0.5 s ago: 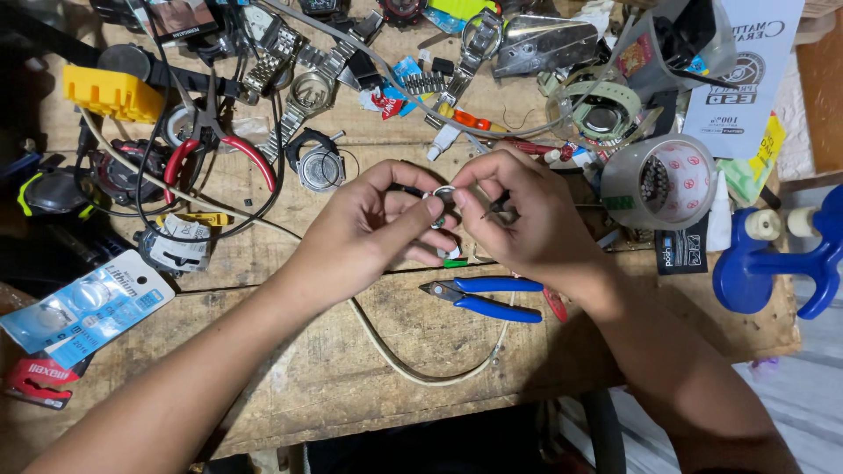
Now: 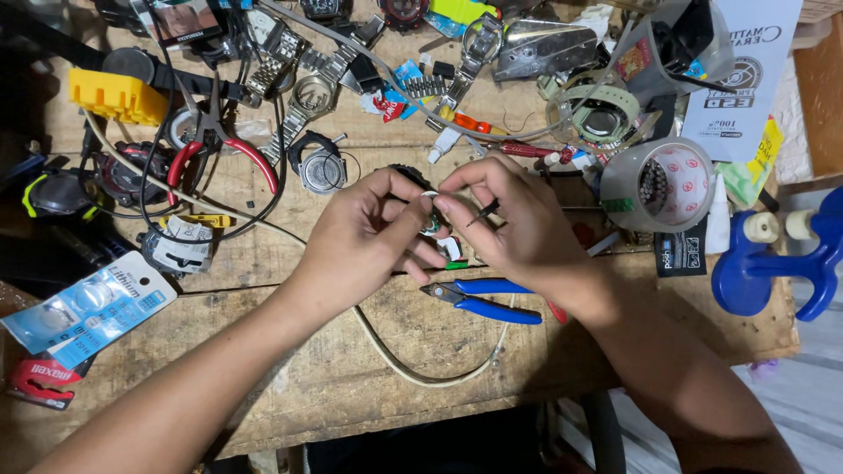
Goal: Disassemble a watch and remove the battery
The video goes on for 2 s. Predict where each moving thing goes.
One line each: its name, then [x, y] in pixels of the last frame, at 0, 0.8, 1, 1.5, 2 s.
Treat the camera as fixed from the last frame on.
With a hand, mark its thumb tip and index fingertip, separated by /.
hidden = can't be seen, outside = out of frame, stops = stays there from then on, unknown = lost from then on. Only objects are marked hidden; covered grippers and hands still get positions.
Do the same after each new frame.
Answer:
round watch movement with green circuit board: [429, 212] [430, 211] [425, 210] [402, 206] [400, 234]
small silver coin battery: hidden hidden [445, 199] [478, 195] [469, 216]
dark metal tweezers: [485, 212] [492, 211] [503, 207] [514, 207] [512, 228]
left hand: [426, 210]/[431, 214] [431, 204]/[433, 207] [425, 196]/[426, 198] [416, 224]/[430, 198] [417, 259]/[430, 230]
right hand: [445, 205]/[452, 190] [445, 208]/[453, 200] [455, 208]/[468, 201] [492, 206]/[498, 204] [489, 229]/[485, 210]

